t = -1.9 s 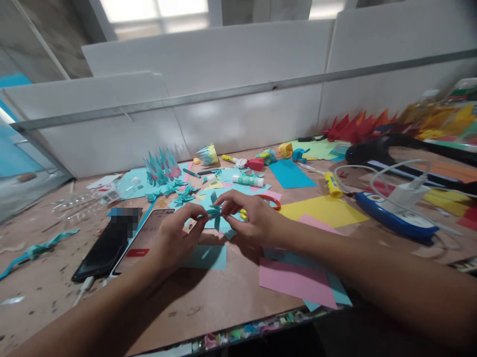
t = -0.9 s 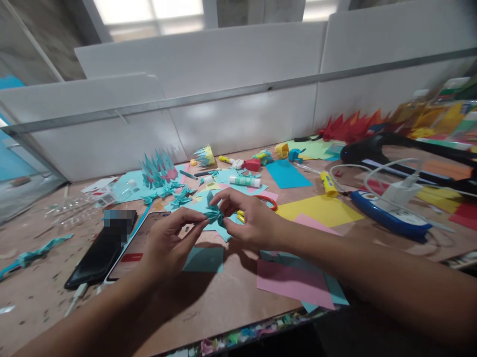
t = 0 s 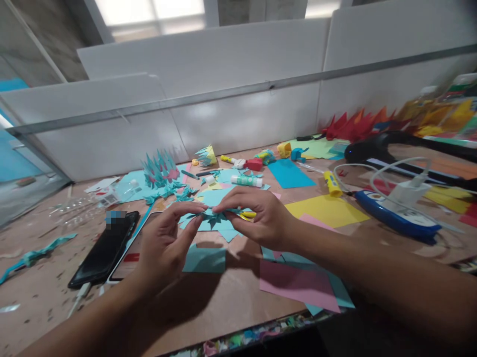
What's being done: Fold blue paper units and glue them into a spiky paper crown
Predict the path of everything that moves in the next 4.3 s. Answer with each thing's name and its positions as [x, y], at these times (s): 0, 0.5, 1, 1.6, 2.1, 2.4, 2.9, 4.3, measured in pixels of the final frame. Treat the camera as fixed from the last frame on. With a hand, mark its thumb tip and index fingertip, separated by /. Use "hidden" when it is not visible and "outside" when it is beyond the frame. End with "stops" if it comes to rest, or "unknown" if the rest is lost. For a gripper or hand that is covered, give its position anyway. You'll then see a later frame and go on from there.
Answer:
small folded turquoise paper unit: [209, 216] [210, 226] [212, 224] [210, 225] [209, 219] [212, 219] [213, 221] [217, 217]
left hand: [201, 220]/[203, 212] [202, 229]/[211, 225] [208, 224]/[203, 215] [209, 223]/[207, 221] [216, 226]/[220, 217] [215, 223]/[201, 188] [216, 227]/[212, 207] [194, 224]/[197, 224]
right hand: [230, 216]/[214, 216] [231, 220]/[217, 224] [228, 219]/[216, 220] [227, 225]/[210, 228] [227, 216]/[217, 207] [223, 222]/[211, 216] [223, 220]/[219, 217] [225, 233]/[218, 209]

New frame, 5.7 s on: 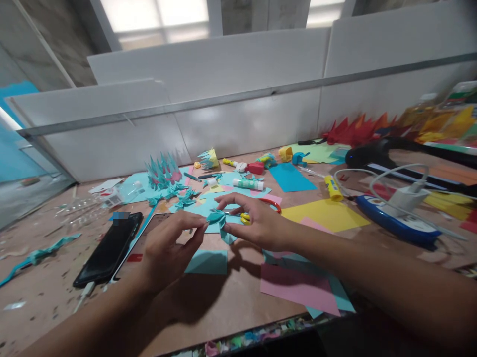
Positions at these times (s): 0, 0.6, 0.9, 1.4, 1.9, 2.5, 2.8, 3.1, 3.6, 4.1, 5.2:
small folded turquoise paper unit: [220, 221] [215, 220] [214, 224] [214, 210] [218, 212] [216, 215] [214, 213] [216, 212] [215, 211] [217, 211] [210, 219]
left hand: [199, 228]/[203, 227] [212, 236]/[212, 214] [216, 240]/[216, 217] [210, 224]/[202, 197] [209, 221]/[211, 212] [220, 225]/[218, 229] [218, 224]/[216, 227] [218, 222]/[218, 224] [215, 220]/[216, 223] [212, 219]/[214, 220] [218, 227]/[215, 222]
right hand: [224, 228]/[218, 212] [226, 220]/[224, 218] [226, 228]/[221, 222] [228, 215]/[219, 201] [232, 216]/[221, 216] [226, 220]/[223, 215] [228, 219]/[224, 225] [224, 221]/[225, 213] [222, 217]/[221, 211] [222, 217]/[223, 217] [226, 226]/[220, 223]

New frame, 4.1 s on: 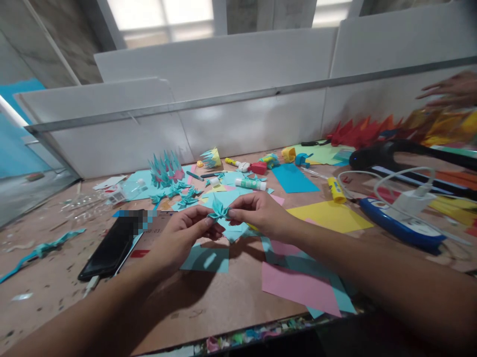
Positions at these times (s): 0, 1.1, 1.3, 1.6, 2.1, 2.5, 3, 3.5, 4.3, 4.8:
small folded turquoise paper unit: [220, 210] [214, 218] [214, 219] [214, 218] [214, 223] [212, 224] [216, 226] [224, 227] [224, 229] [225, 232]
left hand: [215, 218]/[217, 218] [221, 225]/[218, 220] [225, 231]/[218, 223] [222, 228]/[219, 223] [228, 234]/[221, 227] [227, 231]/[218, 222] [224, 229]/[223, 223] [221, 223]/[229, 230] [221, 230]/[228, 226] [226, 228]/[226, 226]
right hand: [225, 216]/[226, 216] [229, 225]/[223, 222] [230, 225]/[223, 223] [227, 224]/[225, 218] [228, 221]/[221, 212] [226, 226]/[221, 227] [225, 223]/[221, 223] [225, 226]/[218, 219] [228, 224]/[219, 220] [230, 225]/[224, 229]

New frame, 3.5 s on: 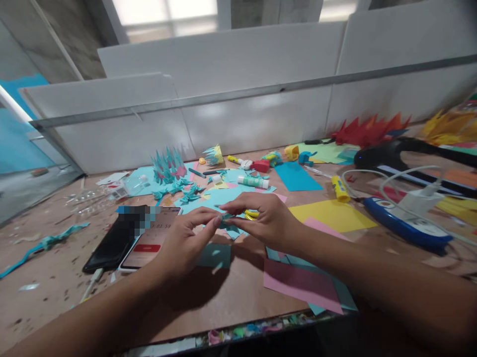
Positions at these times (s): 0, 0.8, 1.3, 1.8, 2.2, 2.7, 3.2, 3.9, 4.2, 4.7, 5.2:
small folded turquoise paper unit: [227, 223] [227, 225] [228, 228] [226, 227] [224, 224] [223, 222] [227, 227] [232, 226] [233, 228] [230, 227] [218, 211]
left hand: [223, 219]/[231, 227] [223, 226]/[230, 222] [229, 225]/[228, 223] [225, 219]/[230, 220] [221, 216]/[226, 216] [223, 219]/[228, 219] [223, 221]/[227, 224] [226, 226]/[230, 225] [225, 228]/[232, 228] [223, 235]/[224, 216] [218, 216]/[212, 210]
right hand: [228, 222]/[221, 215] [231, 220]/[221, 216] [233, 221]/[227, 225] [232, 220]/[224, 221] [231, 220]/[223, 218] [228, 217]/[225, 219] [225, 217]/[225, 213] [226, 216]/[227, 218] [226, 218]/[226, 219] [224, 214]/[229, 218] [230, 228]/[226, 223]

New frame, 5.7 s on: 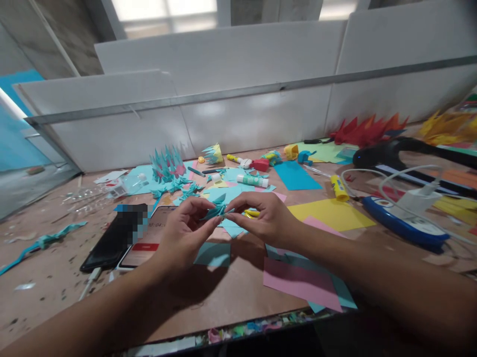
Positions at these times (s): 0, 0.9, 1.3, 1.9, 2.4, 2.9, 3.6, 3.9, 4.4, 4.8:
small folded turquoise paper unit: [216, 209] [217, 219] [222, 220] [223, 225] stops
left hand: [221, 220]/[213, 210] [211, 222]/[216, 212] [214, 218]/[215, 209] [216, 223]/[220, 224] [216, 221]/[224, 219] [216, 223]/[223, 222] [221, 221]/[224, 218] [218, 220]/[216, 212] [223, 216]/[214, 206] [223, 219]/[219, 209]
right hand: [227, 218]/[227, 217] [226, 214]/[227, 190] [227, 218]/[227, 213] [225, 220]/[226, 217] [224, 219]/[223, 213] [224, 214]/[223, 211] [224, 214]/[223, 215] [224, 218]/[221, 217] [225, 223]/[221, 220] [226, 220]/[224, 221]

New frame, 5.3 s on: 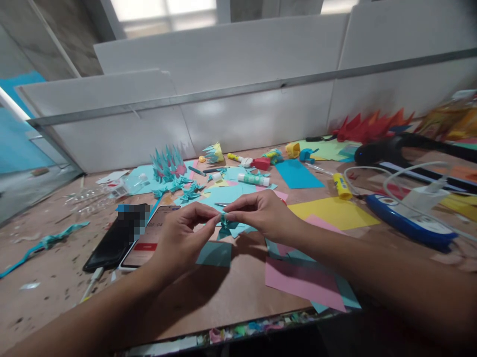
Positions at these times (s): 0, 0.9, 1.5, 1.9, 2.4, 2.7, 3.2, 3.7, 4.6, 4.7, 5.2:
small folded turquoise paper unit: [225, 222] [225, 224] [226, 228] [230, 231] [224, 210] [223, 208] [219, 209] [219, 215] [224, 211] stops
left hand: [220, 220]/[218, 222] [221, 222]/[219, 224] [222, 223]/[222, 222] [221, 222]/[221, 217] [224, 217]/[218, 207] [225, 216]/[214, 208] [221, 215]/[213, 194] [220, 215]/[214, 193] [221, 217]/[216, 197] [220, 215]/[213, 196] [222, 218]/[218, 201]
right hand: [225, 219]/[223, 214] [226, 217]/[226, 218] [229, 221]/[227, 224] [237, 223]/[231, 228] [233, 210]/[227, 198] [230, 217]/[224, 195] [232, 212]/[227, 208] [231, 215]/[230, 216] [235, 209]/[233, 212] [235, 209]/[233, 212] [236, 213]/[232, 215]

